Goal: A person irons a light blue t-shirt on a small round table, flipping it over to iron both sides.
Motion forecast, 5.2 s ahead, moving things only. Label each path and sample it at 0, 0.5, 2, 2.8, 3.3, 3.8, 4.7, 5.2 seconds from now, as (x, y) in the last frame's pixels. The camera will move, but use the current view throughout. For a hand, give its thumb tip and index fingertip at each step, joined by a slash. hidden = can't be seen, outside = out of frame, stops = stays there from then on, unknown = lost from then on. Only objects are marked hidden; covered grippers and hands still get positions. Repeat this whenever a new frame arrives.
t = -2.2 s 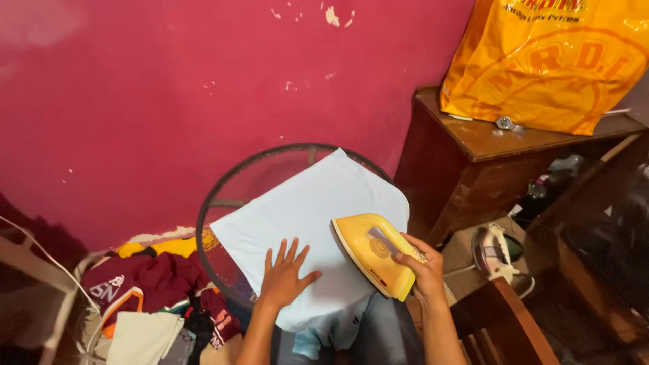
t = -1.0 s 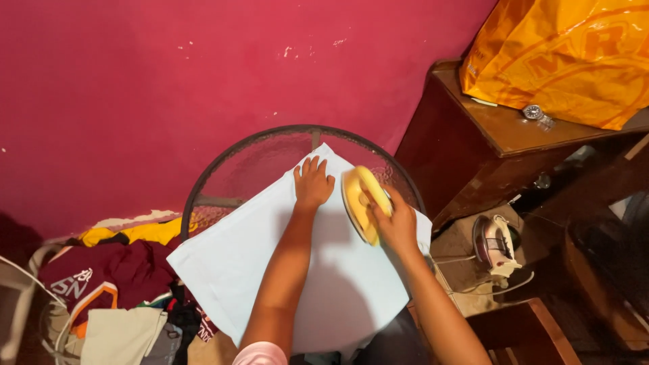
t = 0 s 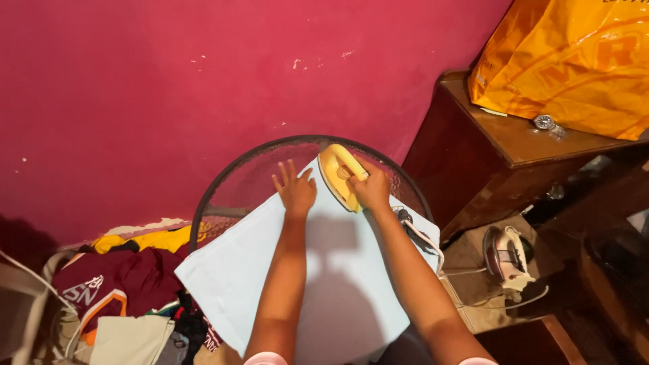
left hand: (312, 181)/(309, 168) (302, 180)/(294, 170) (300, 177)/(283, 171) (299, 176)/(283, 171) (302, 176)/(282, 170) (300, 176)/(284, 171) (304, 176)/(285, 170) (298, 175)/(282, 169)
right hand: (352, 177)/(355, 156) (348, 186)/(349, 167) (358, 170)/(362, 152) (360, 175)/(365, 156) (352, 174)/(353, 155) (347, 179)/(347, 160) (348, 170)/(354, 154) (340, 175)/(345, 158)

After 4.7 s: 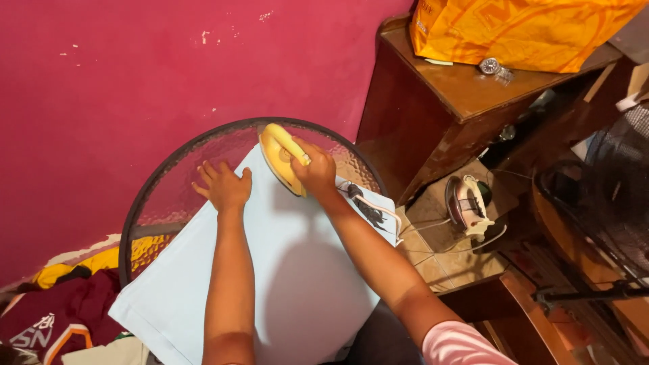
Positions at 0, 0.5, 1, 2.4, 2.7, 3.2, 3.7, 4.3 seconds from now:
yellow clothes iron: (284, 158) (274, 165) (281, 165) (289, 160) (271, 181) (282, 161) (283, 160) (279, 165)
left hand: (246, 169)/(224, 166) (240, 169)/(221, 165) (239, 168)/(221, 164) (234, 168)/(223, 164) (202, 159)/(191, 157) (175, 173)/(177, 157) (206, 158)/(224, 160) (225, 160)/(219, 152)
right hand: (291, 157)/(294, 138) (284, 164)/(285, 144) (290, 161)/(290, 143) (298, 159)/(296, 139) (285, 176)/(277, 157) (295, 161)/(293, 139) (293, 160)/(294, 139) (289, 164)/(287, 143)

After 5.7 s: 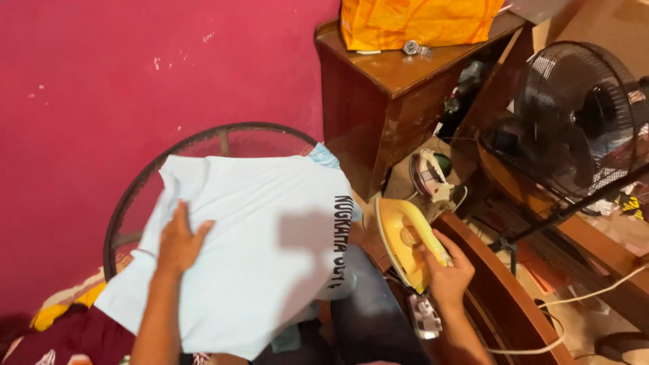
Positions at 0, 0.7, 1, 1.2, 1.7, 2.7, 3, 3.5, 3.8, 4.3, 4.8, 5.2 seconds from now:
yellow clothes iron: (410, 241) (420, 244) (430, 248) (429, 248) (343, 240) (285, 204) (270, 214) (238, 244) (219, 259) (212, 268) (242, 241) (235, 249)
light blue t-shirt: (243, 243) (234, 256) (252, 239) (259, 240) (272, 256) (238, 276) stops
left hand: (209, 222)/(182, 202) (349, 229)/(334, 195) (363, 163)/(339, 145) (347, 188)/(333, 158) (294, 272)/(267, 244) (224, 269)/(194, 251) (212, 270)/(181, 261) (196, 273)/(179, 262) (192, 275)/(175, 265) (191, 279)/(174, 265) (192, 278)/(175, 265) (213, 276)/(194, 261)
right hand: (424, 246)/(435, 230) (436, 252)/(449, 237) (450, 259)/(465, 244) (446, 256)/(462, 240) (356, 241)/(369, 216) (296, 202)/(291, 179) (279, 215)/(276, 191) (249, 240)/(241, 218) (234, 253)/(221, 232) (228, 262)/(210, 241) (257, 238)/(243, 217) (250, 248)/(237, 226)

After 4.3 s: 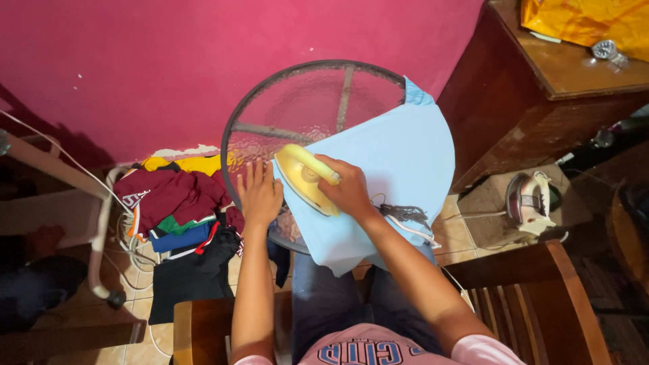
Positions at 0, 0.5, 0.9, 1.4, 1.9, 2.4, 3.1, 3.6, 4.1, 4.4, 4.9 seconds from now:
yellow clothes iron: (306, 178) (338, 169) (329, 173) (409, 135) (402, 135) (407, 120) (403, 124) (401, 126) (386, 137) (404, 121) (409, 124)
left hand: (279, 182)/(270, 164) (280, 181)/(270, 165) (299, 187)/(287, 168) (297, 183)/(284, 167) stops
right hand: (320, 181)/(315, 155) (352, 172)/(350, 148) (340, 179)/(339, 153) (420, 142)/(427, 118) (416, 137)/(419, 114) (416, 123)/(423, 100) (412, 128)/(420, 106) (412, 132)/(419, 108) (400, 141)/(403, 116) (412, 126)/(420, 104) (417, 130)/(425, 108)

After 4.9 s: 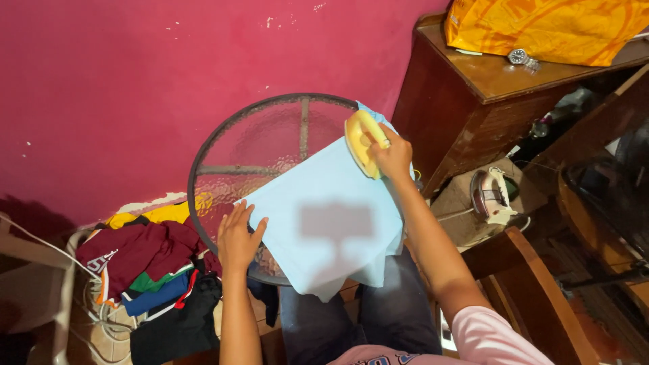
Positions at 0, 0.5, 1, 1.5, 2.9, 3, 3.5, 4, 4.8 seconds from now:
yellow clothes iron: (366, 143) (365, 145) (357, 152) (354, 163) (335, 171) (325, 180) (352, 150) (350, 187) (363, 193)
light blue t-shirt: (329, 210) (329, 210) (329, 210) (329, 210) (325, 208) (327, 210) (326, 213) (318, 220) (312, 218)
left hand: (267, 219)/(253, 207) (266, 219)/(252, 207) (267, 219)/(253, 206) (266, 218)/(253, 206) (254, 219)/(252, 220) (253, 220)/(250, 220) (251, 220)/(249, 221) (189, 230)/(190, 231) (311, 145)/(288, 135)
right hand: (374, 148)/(377, 127) (367, 150)/(374, 128) (366, 155)/(369, 134) (366, 163)/(367, 142) (347, 173)/(348, 149) (336, 182)/(334, 159) (358, 153)/(362, 131) (366, 185)/(369, 161) (372, 192)/(378, 173)

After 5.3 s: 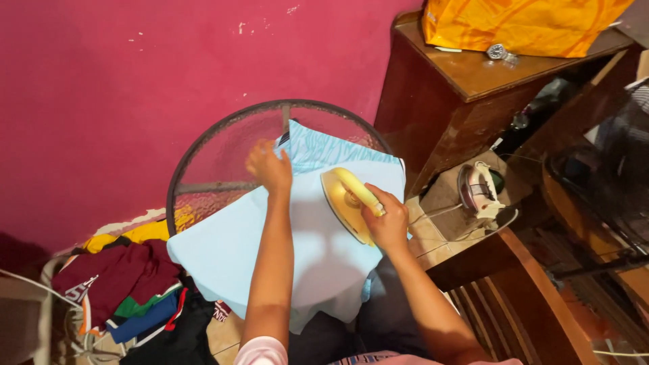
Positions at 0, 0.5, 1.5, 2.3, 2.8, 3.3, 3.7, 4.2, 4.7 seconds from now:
yellow clothes iron: (351, 204) (351, 204) (306, 137) (305, 140) (301, 145) (291, 156) (304, 158) (311, 154) (309, 157)
left hand: (282, 152)/(274, 145) (293, 167)/(283, 156) (283, 168)/(269, 156) (264, 166)/(257, 157) (266, 168)/(253, 161) (264, 167)/(244, 157) (260, 168)/(245, 159) stops
right hand: (364, 205)/(366, 185) (363, 206)/(365, 186) (317, 136)/(316, 115) (318, 139)/(319, 117) (313, 143)/(313, 124) (303, 153)/(299, 132) (317, 157)/(308, 134) (324, 153)/(316, 132) (323, 153)/(317, 132)

